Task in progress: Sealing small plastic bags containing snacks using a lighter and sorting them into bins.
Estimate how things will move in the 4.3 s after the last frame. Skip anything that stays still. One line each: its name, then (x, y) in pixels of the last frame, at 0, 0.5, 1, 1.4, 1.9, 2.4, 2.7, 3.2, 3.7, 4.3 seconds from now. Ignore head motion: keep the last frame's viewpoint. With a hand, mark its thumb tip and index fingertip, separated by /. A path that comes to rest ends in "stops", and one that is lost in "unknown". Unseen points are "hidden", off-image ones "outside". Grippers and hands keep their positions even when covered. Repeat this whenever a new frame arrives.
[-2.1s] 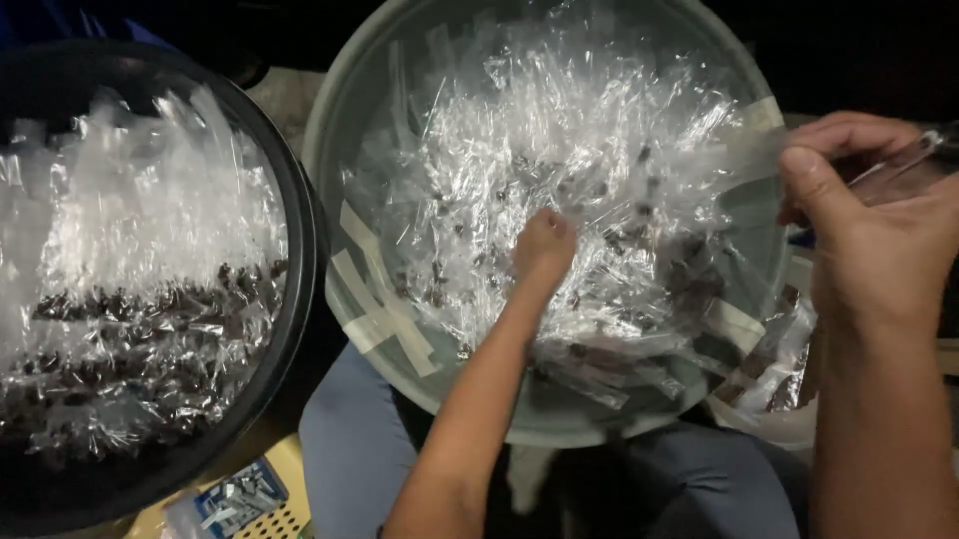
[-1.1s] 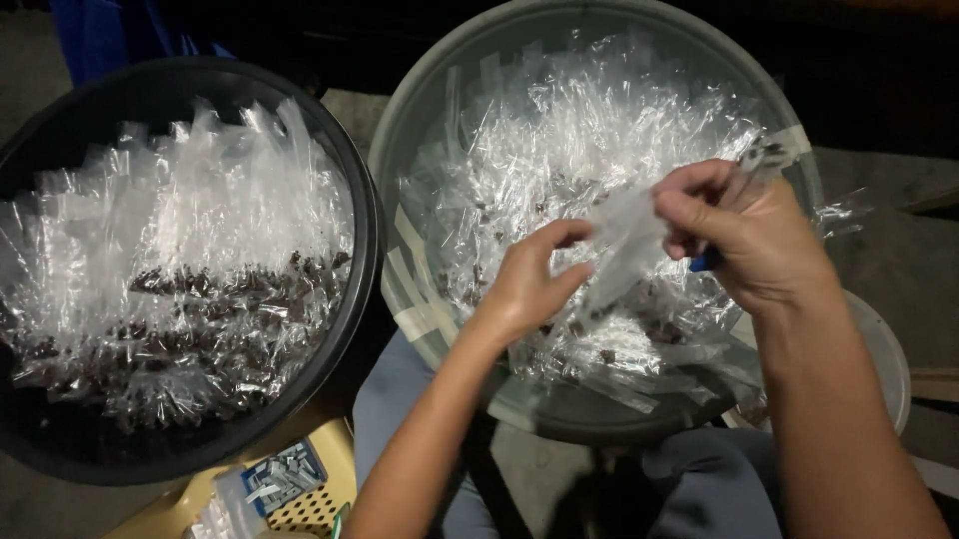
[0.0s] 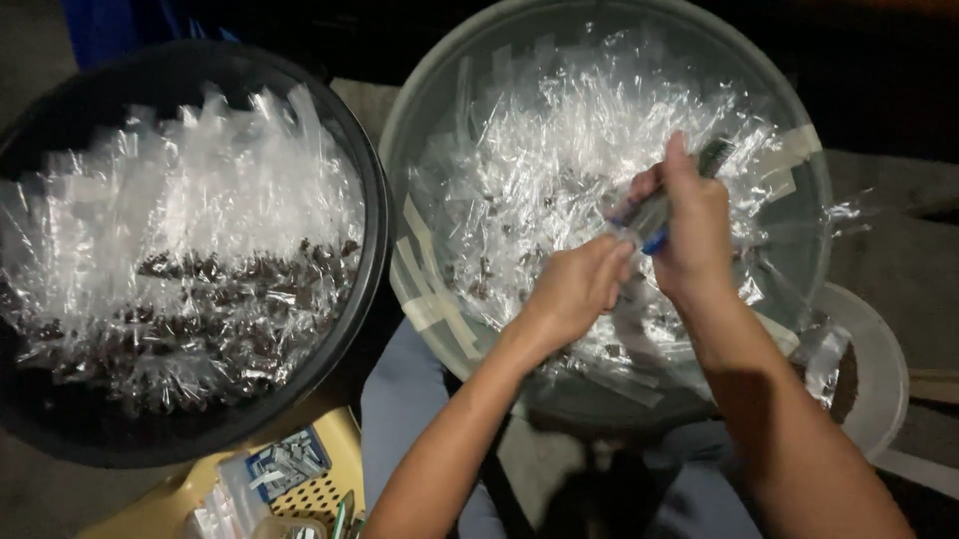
metal stapler with blue tip: (667, 202) (773, 199) (754, 186) (798, 181) (793, 185) (671, 200) (692, 197) (833, 170) (717, 190) (713, 192)
bunch of small clear snack bags: (626, 262) (388, 214) (238, 216) hidden hidden hidden hidden hidden hidden hidden
bunch of small clear snack bags: hidden hidden hidden hidden (585, 182) (599, 193) (611, 221) (673, 182) (620, 236) (622, 235)
left hand: (622, 249)/(626, 278) (367, 277)/(384, 285) (275, 239)/(234, 220) (532, 205)/(517, 152) (585, 211)/(585, 195) (601, 228)/(604, 204) (601, 256)/(608, 241) (516, 250)/(522, 242) (552, 215)/(547, 213) (602, 216)/(582, 211)
right hand: (681, 133)/(641, 192) (799, 123)/(775, 159) (729, 138)/(715, 182) (774, 130)/(749, 164) (757, 145)/(745, 171) (621, 189)/(609, 182) (634, 194)/(642, 196) (748, 142)/(774, 139) (647, 196)/(654, 191) (636, 206)/(657, 200)

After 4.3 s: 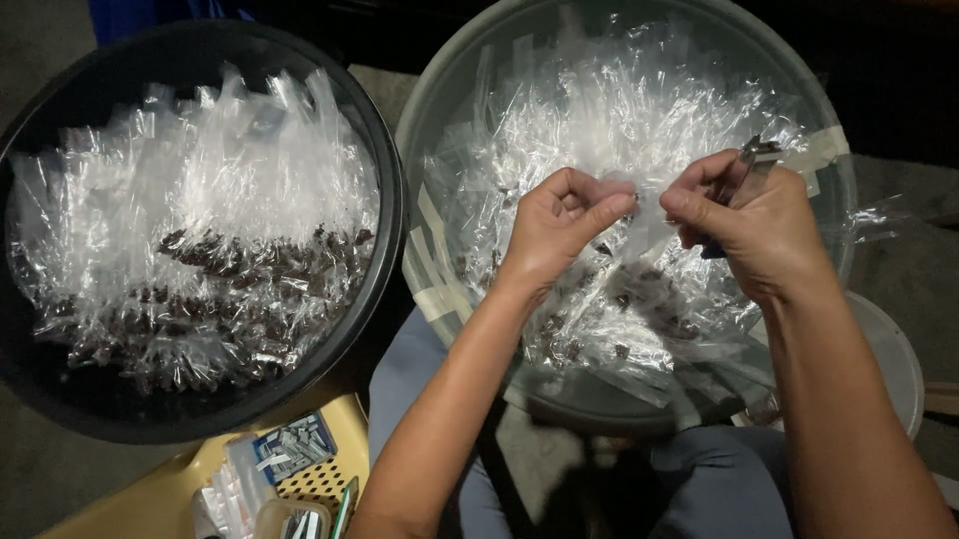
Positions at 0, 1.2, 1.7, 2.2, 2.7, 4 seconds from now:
metal stapler with blue tip: (742, 186) (751, 180) (758, 180) (747, 187) (807, 170) (865, 175)
bunch of small clear snack bags: (644, 228) (650, 223) (644, 226) (645, 240) (666, 235) (709, 214)
left hand: (625, 207)/(605, 201) (635, 229)/(611, 224) (610, 221)/(585, 214) (624, 261)/(609, 247) (612, 273)/(615, 274) (493, 250)/(472, 219)
right hand: (661, 198)/(682, 193) (673, 175)/(686, 176) (676, 184)/(680, 175) (669, 196)/(679, 189) (727, 163)/(752, 165) (754, 185)/(775, 185)

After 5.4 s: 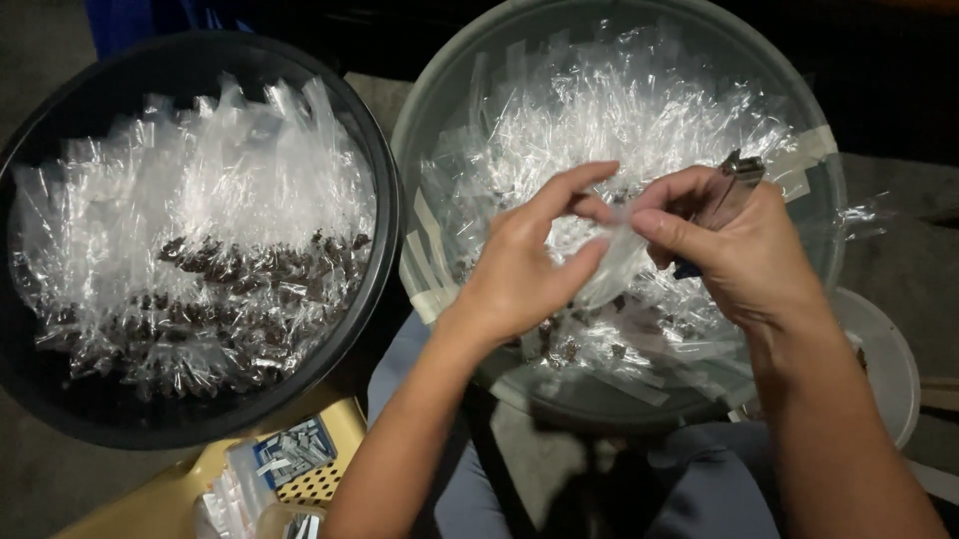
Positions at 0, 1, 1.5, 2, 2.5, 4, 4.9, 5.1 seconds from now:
metal stapler with blue tip: (722, 201) (670, 195) (780, 182) (606, 244) (288, 455) outside outside outside
bunch of small clear snack bags: (614, 258) (628, 288) (364, 146) (292, 185) hidden hidden hidden hidden
strip of staples: hidden hidden hidden hidden hidden (318, 435) outside hidden
left hand: (607, 242)/(614, 164) (627, 276)/(627, 303) (349, 258)/(353, 239) (321, 246)/(279, 212) (258, 513)/(228, 466) outside outside/(322, 511) outside/(297, 523)
right hand: (634, 220)/(646, 210) (657, 145)/(645, 196) (777, 125)/(748, 167) (576, 216)/(582, 243) (306, 475)/(308, 456) (322, 440)/(321, 427) outside outside

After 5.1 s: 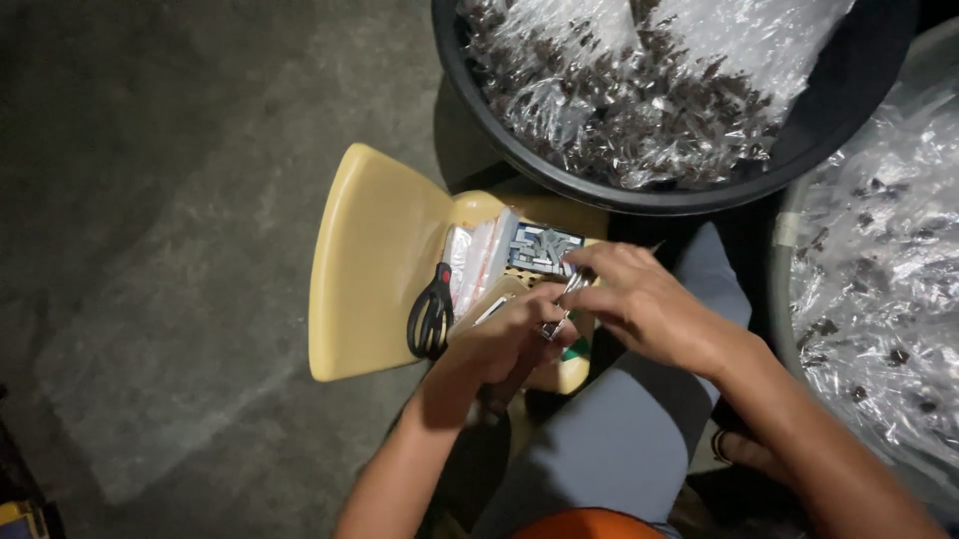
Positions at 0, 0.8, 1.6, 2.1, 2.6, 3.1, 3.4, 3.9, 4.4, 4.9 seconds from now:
metal stapler with blue tip: (551, 317) outside outside outside outside outside outside outside outside outside
left hand: (565, 309)/(576, 304) outside outside/(946, 328) outside outside outside outside outside outside outside
right hand: (593, 314)/(570, 307) outside outside outside outside outside outside outside outside outside

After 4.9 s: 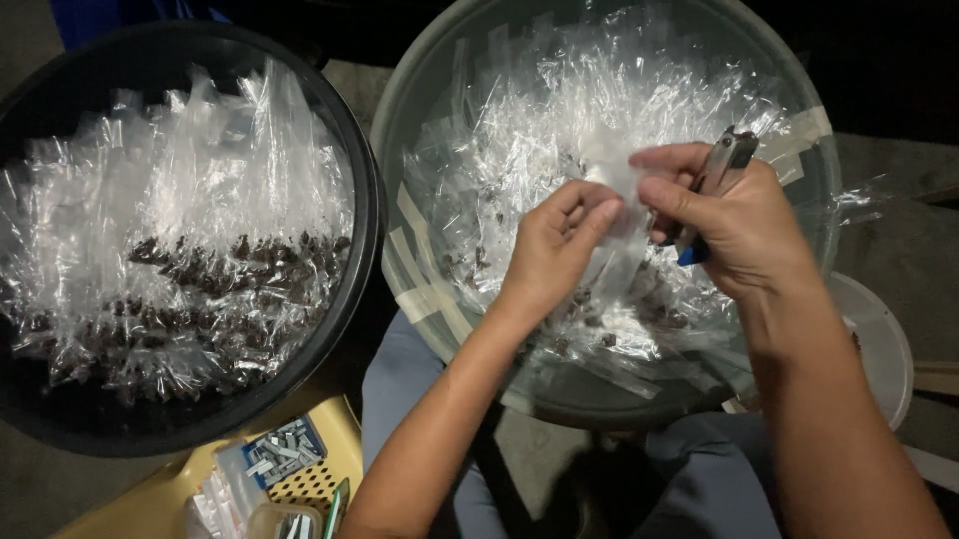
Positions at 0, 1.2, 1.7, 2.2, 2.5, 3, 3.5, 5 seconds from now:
metal stapler with blue tip: (715, 186) (736, 177) (672, 186) (781, 179) (771, 174) (787, 187) (771, 182) (735, 186)
bunch of small clear snack bags: (619, 240) (626, 231) (629, 278) (296, 134) (249, 182) hidden hidden hidden
bunch of small clear snack bags: hidden hidden hidden hidden hidden hidden (598, 160) (642, 210)
left hand: (614, 209)/(616, 212) (629, 233)/(641, 270) (629, 261)/(634, 288) (313, 240)/(307, 223) (290, 223)/(244, 201) (512, 179)/(494, 166) (592, 167)/(602, 170) (590, 148)/(604, 139)
right hand: (640, 191)/(640, 171) (664, 152)/(676, 143) (683, 117)/(653, 191) (801, 108)/(779, 141) (770, 104)/(740, 144) (770, 128)/(739, 158) (714, 151)/(708, 165) (671, 179)/(677, 144)

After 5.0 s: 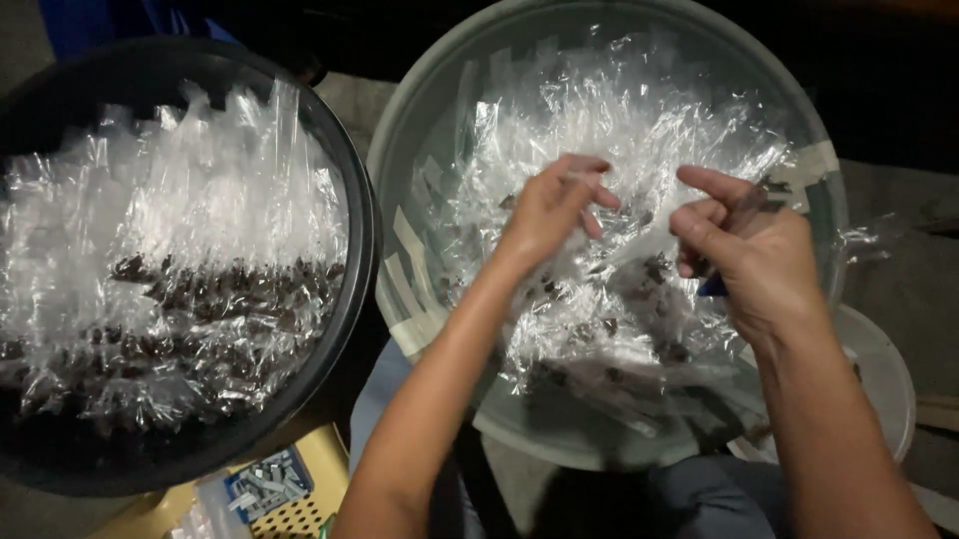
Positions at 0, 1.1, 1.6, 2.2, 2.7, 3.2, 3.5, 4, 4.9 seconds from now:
metal stapler with blue tip: (742, 228) (734, 240) (755, 233) (821, 236) (807, 246) (736, 228) (740, 243) (807, 225) (747, 248)
bunch of small clear snack bags: (644, 247) (628, 290) (642, 288) (675, 236) (657, 245) (630, 260) (627, 260) (655, 252) (622, 296)
left hand: (591, 180)/(606, 170) (603, 229)/(607, 222) (642, 314)/(657, 338) (456, 195)/(440, 196) (472, 187)/(478, 188) (588, 196)/(587, 172) (603, 246)/(610, 210) (570, 285)/(588, 261) (601, 296)/(630, 256)
right hand: (676, 218)/(682, 180) (644, 251)/(649, 201) (667, 236)/(672, 234) (713, 233)/(729, 231) (702, 241)/(715, 246) (664, 228)/(665, 198) (674, 242)/(646, 202) (733, 210)/(718, 183) (654, 253)/(663, 246)

